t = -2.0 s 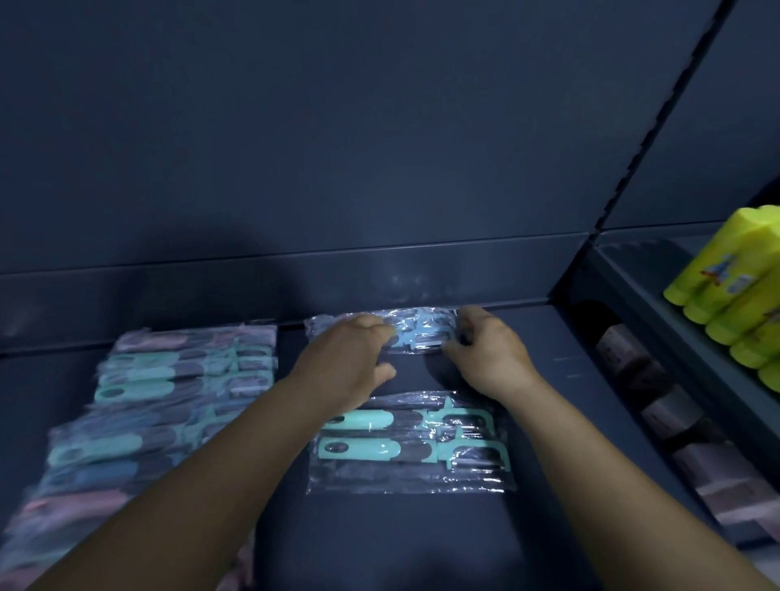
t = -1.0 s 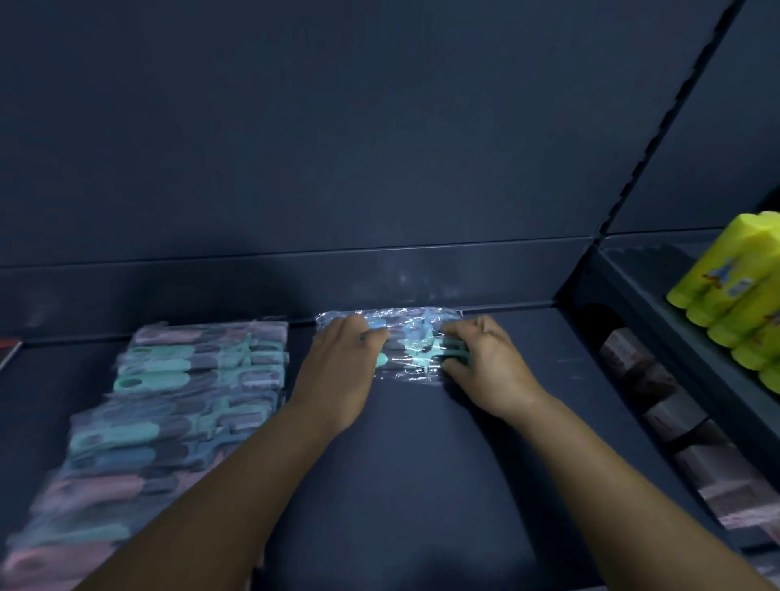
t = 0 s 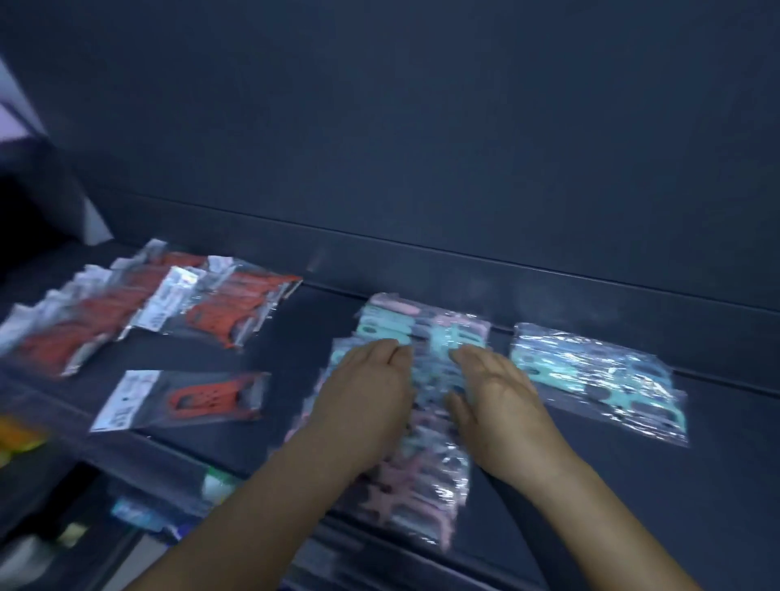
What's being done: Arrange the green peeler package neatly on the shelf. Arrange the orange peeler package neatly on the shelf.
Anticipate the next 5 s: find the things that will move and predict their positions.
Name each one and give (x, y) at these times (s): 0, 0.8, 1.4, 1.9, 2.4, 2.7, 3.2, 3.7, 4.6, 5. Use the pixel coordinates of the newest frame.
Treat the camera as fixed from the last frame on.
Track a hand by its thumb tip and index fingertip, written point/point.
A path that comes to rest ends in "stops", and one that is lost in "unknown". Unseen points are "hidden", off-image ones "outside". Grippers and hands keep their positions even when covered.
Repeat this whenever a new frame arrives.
orange peeler package: (195, 400) (172, 378) (188, 329) (188, 322) stops
left hand: (409, 386)/(410, 341) (183, 382)/(207, 359) (183, 339)/(211, 305) (8, 296)/(16, 251) outside outside outside outside outside outside
right hand: (444, 389)/(445, 345) (220, 397)/(231, 361) (212, 352)/(240, 310) (14, 290)/(28, 259) outside outside outside outside outside outside

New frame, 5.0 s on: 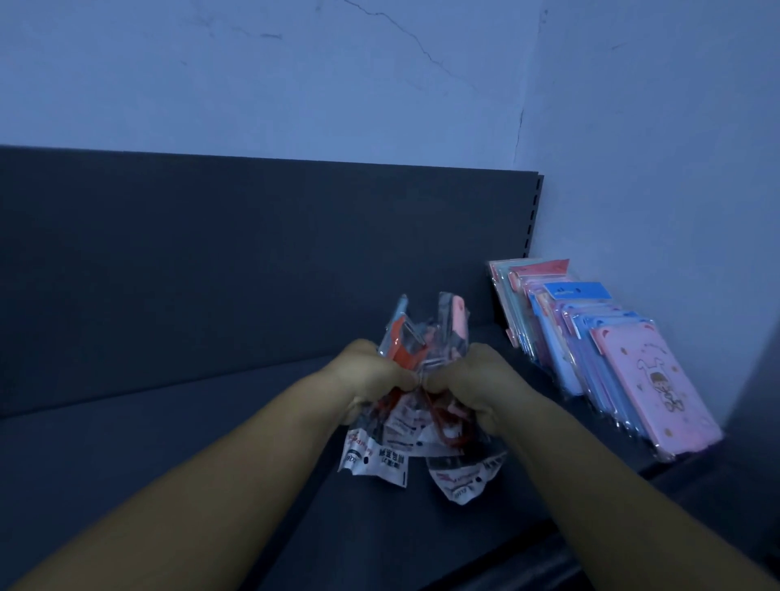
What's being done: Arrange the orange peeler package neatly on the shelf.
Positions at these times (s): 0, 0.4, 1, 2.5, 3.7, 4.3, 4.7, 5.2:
orange peeler package: (395, 363) (386, 373) (339, 392) hidden hidden hidden hidden hidden
orange peeler package: (451, 420) (442, 434) (407, 459) hidden hidden hidden hidden hidden
pink peeler package: (457, 329) (453, 330) (441, 320) hidden hidden hidden hidden hidden
blue peeler package: (399, 314) (375, 325) (353, 280) hidden hidden hidden hidden hidden
blue peeler package: hidden (410, 317) (380, 287) hidden hidden hidden hidden hidden
pink peeler package: hidden (425, 321) (407, 293) hidden hidden hidden hidden hidden
left hand: (418, 387)/(411, 380) (410, 401)/(405, 396) (375, 402)/(376, 382) unknown
right hand: (424, 385)/(426, 368) (412, 400)/(413, 375) (370, 415)/(384, 367) unknown

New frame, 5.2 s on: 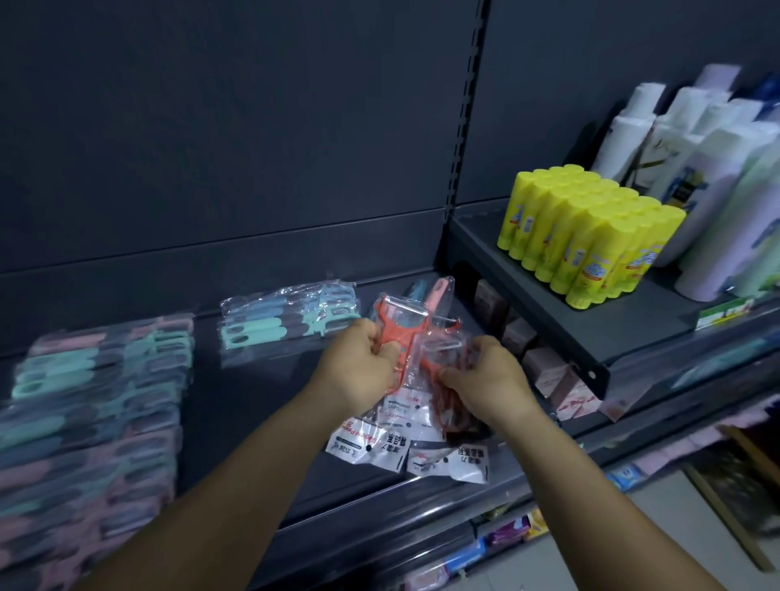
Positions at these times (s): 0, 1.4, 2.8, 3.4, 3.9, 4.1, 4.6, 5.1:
orange peeler package: (395, 353) (347, 331) outside outside outside outside outside outside
orange peeler package: (446, 384) (436, 331) outside outside outside outside outside outside
left hand: (395, 340)/(397, 347) (367, 338)/(362, 333) outside outside outside outside outside outside
right hand: (437, 366)/(459, 354) (435, 311)/(432, 323) outside outside outside outside outside outside

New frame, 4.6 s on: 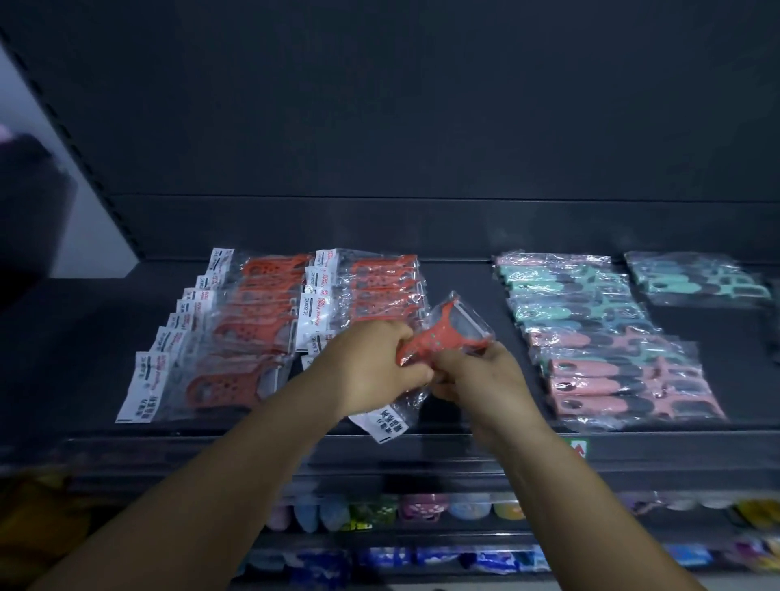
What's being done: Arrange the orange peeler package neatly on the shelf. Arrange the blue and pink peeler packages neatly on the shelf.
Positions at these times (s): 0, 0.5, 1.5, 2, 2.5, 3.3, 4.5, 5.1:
orange peeler package: (433, 350) (406, 379) (403, 386) (430, 383) (461, 380) hidden hidden hidden
left hand: (434, 363)/(422, 350) (387, 385)/(392, 346) (364, 387)/(400, 334) (456, 364)/(462, 309) (704, 353)/(698, 305) outside outside outside
right hand: (431, 362)/(425, 361) (447, 372)/(451, 383) (424, 373)/(432, 332) (473, 367)/(486, 320) (706, 355)/(697, 318) outside outside outside

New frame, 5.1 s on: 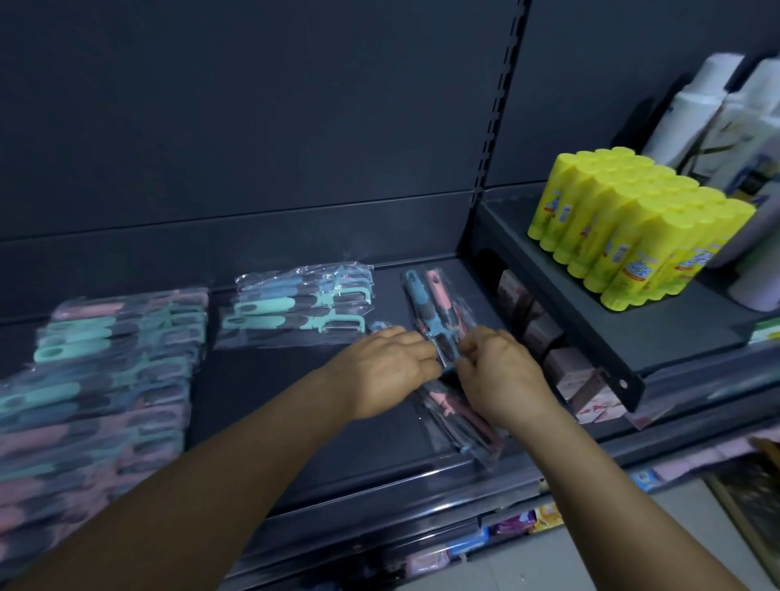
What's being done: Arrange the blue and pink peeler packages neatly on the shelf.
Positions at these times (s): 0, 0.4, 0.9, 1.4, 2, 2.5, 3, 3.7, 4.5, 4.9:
pink peeler package: (445, 405) (436, 411) (431, 397) (324, 355) (310, 340) (317, 340) (319, 363) (319, 363) (309, 358) (302, 354)
blue peeler package: (380, 328) (395, 327) hidden hidden hidden hidden (298, 333) stops
left hand: (418, 370)/(445, 366) (419, 371)/(447, 361) (411, 366)/(429, 363) (281, 359)/(295, 348) (275, 337)/(293, 322) (288, 340)/(303, 317) (285, 335)/(272, 310) (287, 339)/(264, 310) (299, 356)/(297, 323) (302, 361)/(258, 314)
right hand: (462, 352)/(463, 342) (461, 357)/(463, 351) (452, 377)/(451, 380) (371, 354)/(372, 329) (352, 335)/(359, 310) (340, 333)/(363, 310) (342, 325)/(366, 329) (357, 323)/(369, 304) (355, 356)/(362, 320) (365, 345)/(380, 318)

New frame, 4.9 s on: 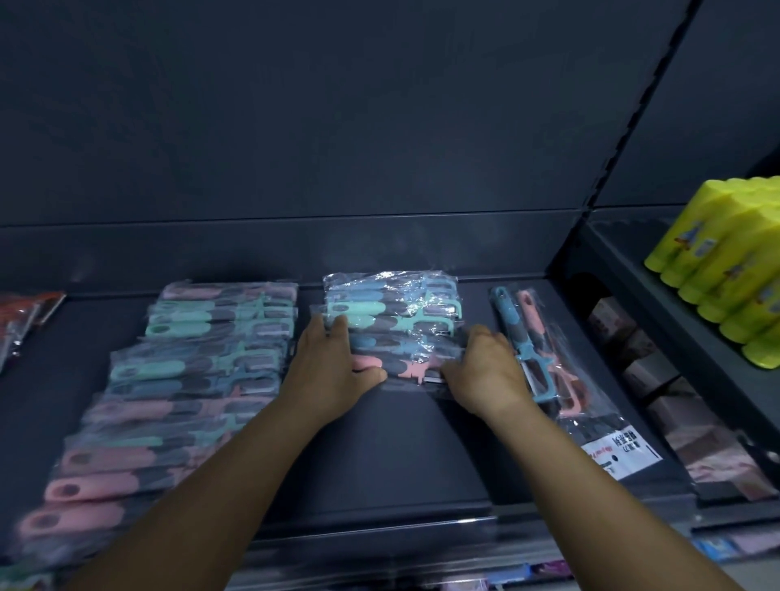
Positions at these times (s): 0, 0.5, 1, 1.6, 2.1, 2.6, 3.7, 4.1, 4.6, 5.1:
blue peeler package: (520, 342) (520, 342) (520, 342) (519, 362) (498, 356) (427, 381) hidden hidden (400, 381) (400, 381)
pink peeler package: (547, 347) (547, 347) (547, 347) (552, 335) (547, 333) (529, 338) (421, 384) (414, 396) (402, 402) (402, 402)
left hand: (386, 369)/(344, 316) (374, 354)/(346, 324) (485, 355)/(512, 317) (512, 333)/(540, 325) (462, 333)/(479, 335) (407, 386)/(409, 357) (381, 405)/(391, 385) (385, 407)/(392, 375) (379, 329)/(333, 292) (373, 335)/(340, 312)
right hand: (449, 362)/(465, 335) (468, 349)/(460, 327) (556, 377)/(563, 353) (577, 364)/(560, 348) (537, 359)/(554, 360) (527, 360)/(551, 362) (455, 402)/(460, 358) (467, 405)/(469, 368) (436, 329)/(455, 315) (425, 337)/(450, 308)

